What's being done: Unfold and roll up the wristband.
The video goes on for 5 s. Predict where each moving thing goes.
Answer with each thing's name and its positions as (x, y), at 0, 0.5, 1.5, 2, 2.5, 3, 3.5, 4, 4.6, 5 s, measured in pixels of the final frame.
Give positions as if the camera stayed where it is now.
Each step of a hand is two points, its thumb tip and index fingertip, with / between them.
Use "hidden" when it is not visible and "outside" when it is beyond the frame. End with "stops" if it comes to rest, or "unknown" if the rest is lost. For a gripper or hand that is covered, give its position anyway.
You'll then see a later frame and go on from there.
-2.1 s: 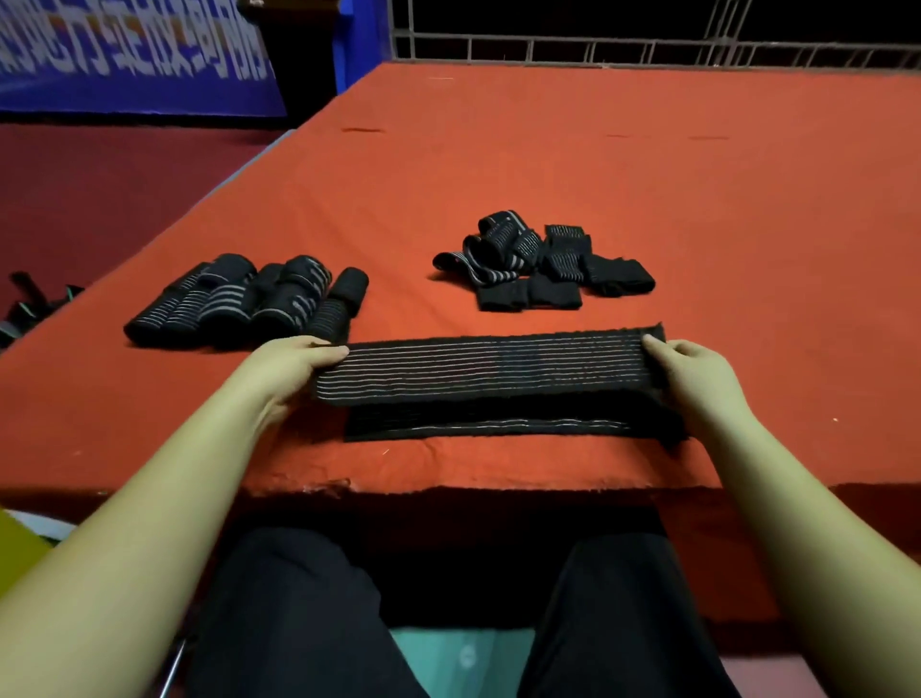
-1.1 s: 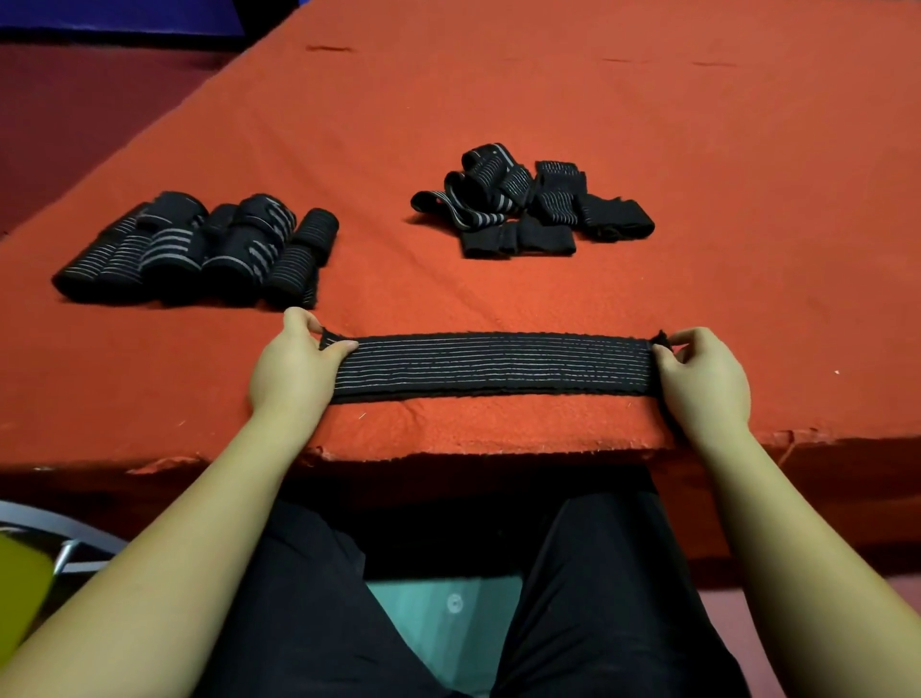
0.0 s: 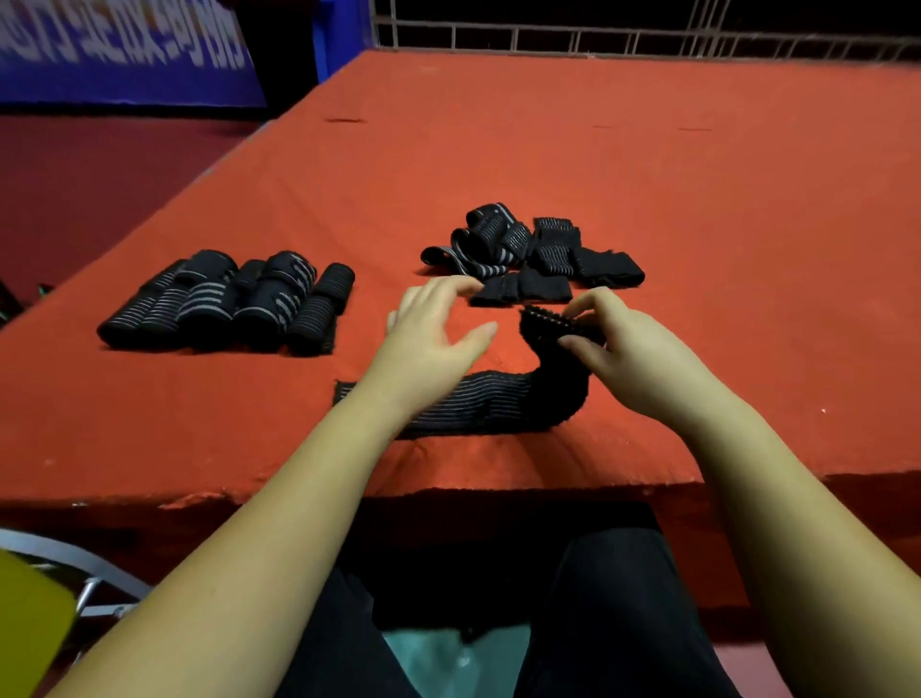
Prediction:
black wristband with thin white stripes: (497, 399) (492, 289) (478, 346) (473, 448) (460, 435) (462, 493) (465, 452) (464, 465) (469, 467) (466, 449)
left hand: (491, 324)/(484, 289) (511, 161)/(528, 178) (458, 262)/(487, 254) (447, 388)/(465, 363) (444, 397)/(454, 384) (438, 417)/(455, 411) (445, 421)/(457, 400) (445, 404)/(455, 409) (445, 420)/(453, 409) (445, 409)/(454, 403)
right hand: (563, 336)/(564, 315) (558, 170)/(540, 163) (527, 259)/(509, 230) (500, 382)/(489, 357) (500, 368)/(491, 403) (484, 413)/(458, 405) (483, 417)/(469, 399) (484, 405)/(471, 401) (497, 422)/(486, 410) (490, 392)/(496, 421)

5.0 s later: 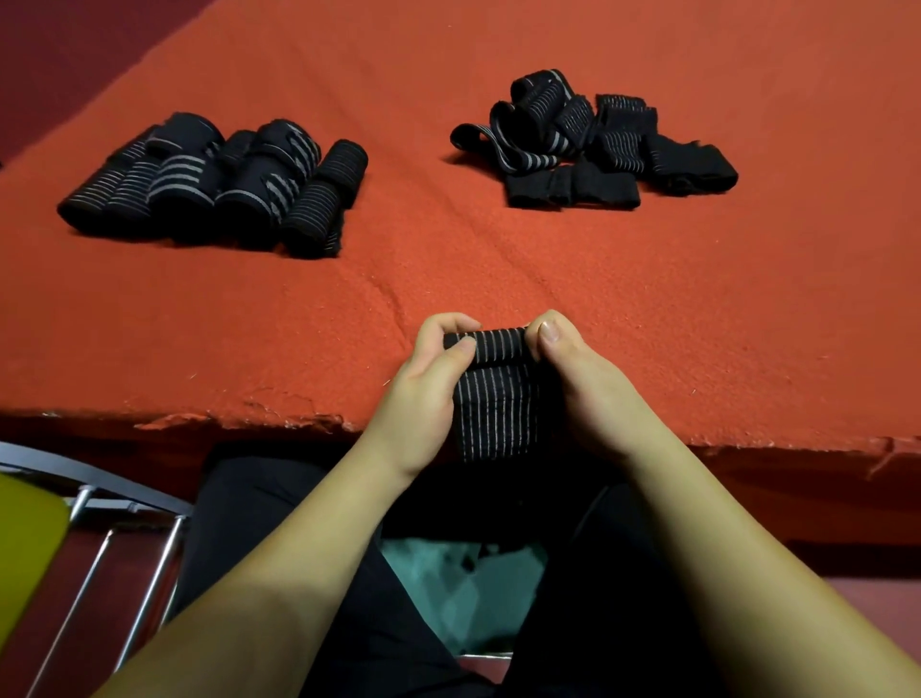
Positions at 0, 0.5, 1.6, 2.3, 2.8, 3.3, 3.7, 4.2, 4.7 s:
left hand: (474, 339)/(486, 332) (473, 347)/(481, 340) (476, 326)/(492, 330) (465, 362)/(474, 330) (478, 315)/(491, 333) (482, 330)/(494, 319) (482, 343)/(493, 311) (470, 310)/(488, 321) (473, 336)/(478, 308)
right hand: (535, 322)/(538, 359) (527, 350)/(504, 318) (534, 329)/(525, 351) (526, 354)/(498, 321) (538, 306)/(525, 343) (520, 318)/(500, 298) (522, 329)/(504, 308) (519, 328)/(520, 329) (511, 318)/(491, 309)

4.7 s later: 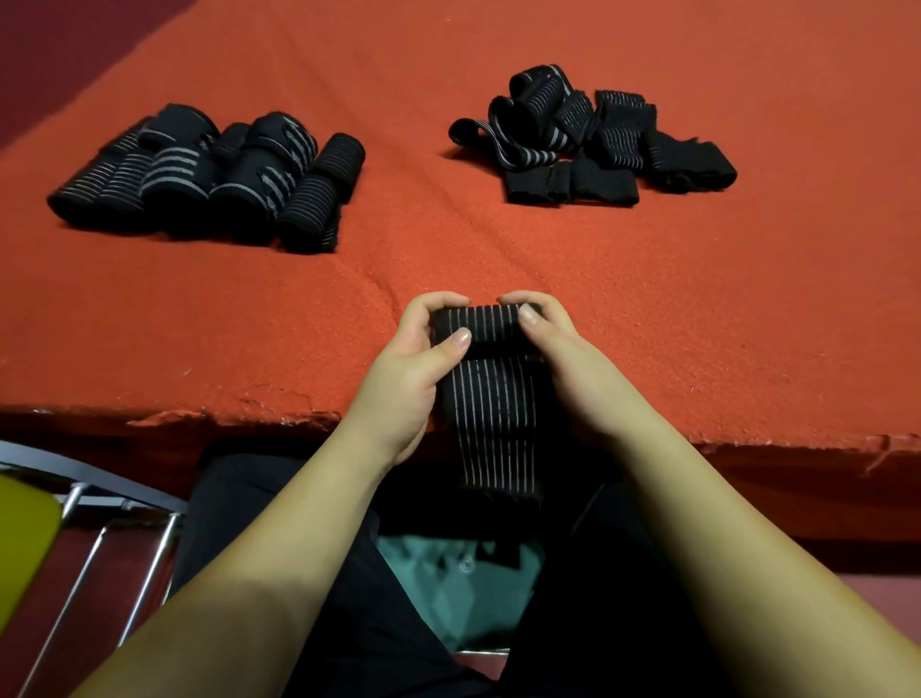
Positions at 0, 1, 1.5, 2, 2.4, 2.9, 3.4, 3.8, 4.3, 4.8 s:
black wristband with thin white stripes: (491, 374) (513, 382) (504, 375) (502, 364) (484, 356) (493, 339) (437, 304) (308, 280) (170, 260) (136, 251)
left hand: (471, 333)/(477, 305) (495, 304)/(503, 313) (491, 351)/(488, 313) (483, 312)/(490, 313) (463, 332)/(469, 313) (473, 363)/(474, 322) (406, 322)/(402, 288) (249, 300)/(232, 260) (84, 281)/(64, 247) (58, 268)/(48, 240)
right hand: (510, 315)/(490, 306) (530, 347)/(515, 320) (515, 320)/(494, 322) (529, 352)/(518, 323) (512, 309)/(490, 316) (515, 337)/(491, 314) (446, 313)/(423, 270) (278, 249)/(250, 234) (125, 252)/(106, 227) (138, 267)/(96, 244)

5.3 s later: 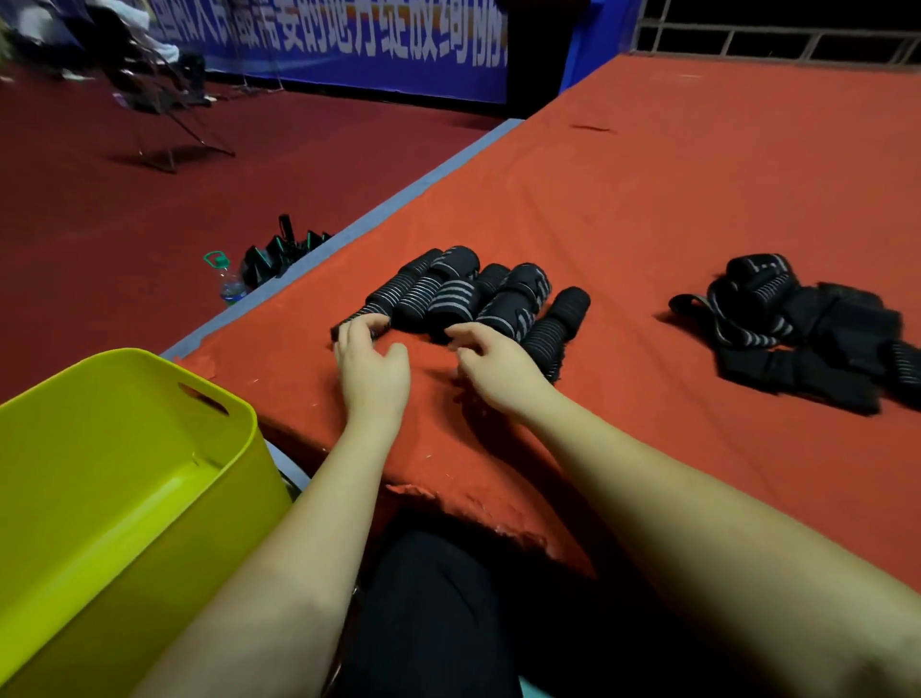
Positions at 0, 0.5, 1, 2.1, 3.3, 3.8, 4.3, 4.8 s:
black pinstriped wristband: (796, 377) (796, 377) (814, 376) (784, 414) (766, 516) (768, 531) (799, 549) (799, 549)
left hand: (391, 350)/(390, 322) (710, 368)/(727, 366) (794, 394)/(792, 357) (657, 385)/(690, 365) (600, 413)/(582, 404) (597, 436)/(576, 417) (677, 394)/(662, 390) (895, 397)/(898, 401)
right hand: (465, 351)/(442, 332) (826, 399)/(809, 383) (823, 407)/(825, 380) (915, 479)/(911, 445) outside outside outside outside

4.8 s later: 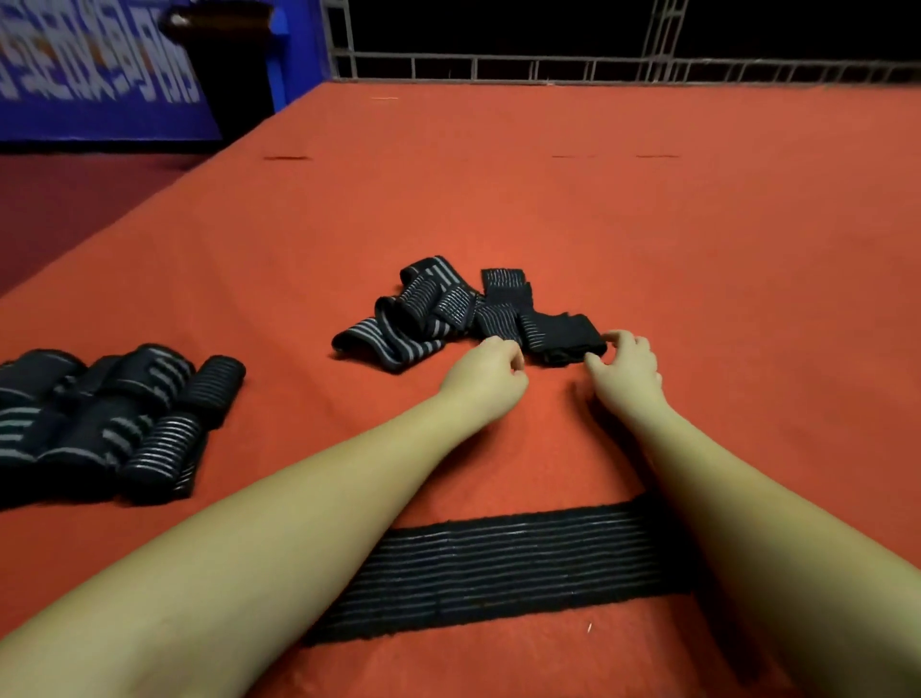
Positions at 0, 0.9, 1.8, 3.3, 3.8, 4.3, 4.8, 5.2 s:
black pinstriped wristband with velcro patch: (561, 337) (556, 330) (433, 357) (349, 401) (378, 450) (399, 448) (443, 488) (443, 515)
left hand: (514, 371)/(519, 373) (528, 319)/(521, 328) (375, 260)/(362, 272) (293, 300)/(328, 283) (260, 324)/(231, 317) (182, 387)/(223, 416) (207, 463)/(246, 479) (218, 521)/(218, 510)
right hand: (591, 358)/(602, 339) (582, 348)/(577, 343) (443, 399)/(429, 374) (373, 400)/(367, 378) (414, 471)/(404, 438) (576, 464)/(578, 453) (662, 420)/(662, 440) (660, 444)/(653, 450)

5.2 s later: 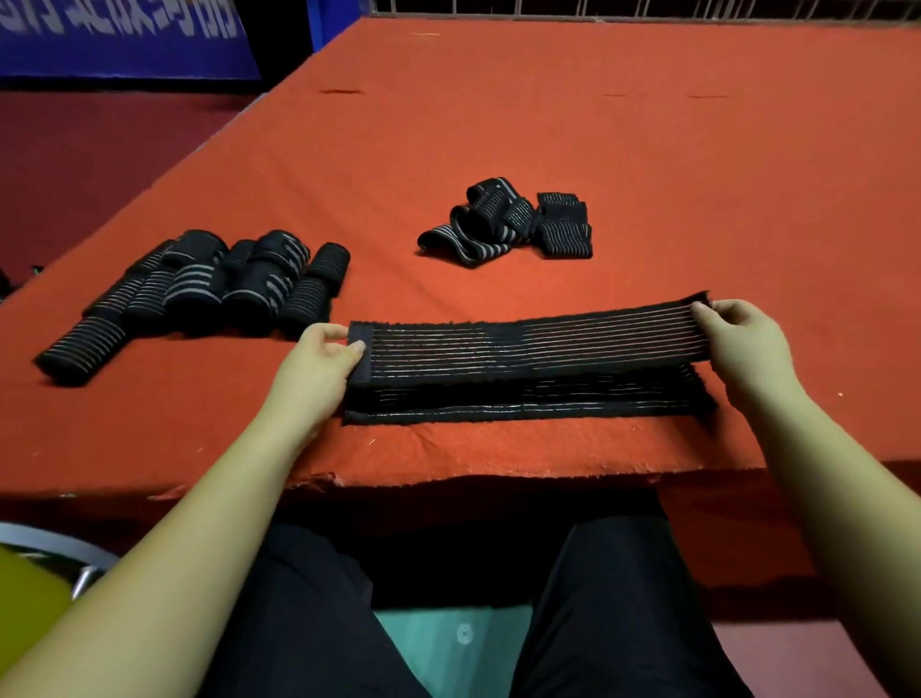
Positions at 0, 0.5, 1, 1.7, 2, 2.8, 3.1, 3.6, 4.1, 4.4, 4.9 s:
black pinstriped wristband with velcro patch: (525, 347) (518, 383) (518, 389) (512, 389) (487, 397) (447, 237) (450, 284) (450, 404) (455, 433) (449, 422) (449, 434)
left hand: (362, 340)/(357, 337) (360, 370)/(358, 361) (365, 380)/(368, 357) (373, 385)/(348, 369) (377, 388)/(365, 363) (367, 78)/(401, 52) (395, 157)/(422, 106) (410, 357)/(430, 346) (436, 367)/(450, 363) (428, 368)/(440, 348) (435, 365)/(441, 362)
right hand: (698, 302)/(691, 311) (687, 351)/(684, 354) (682, 359)/(684, 361) (677, 355)/(675, 332) (471, 364)/(468, 353) (465, 68)/(441, 63) (479, 158)/(449, 115) (472, 352)/(458, 344) (472, 367)/(456, 353) (463, 363)/(446, 350) (474, 362)/(464, 368)

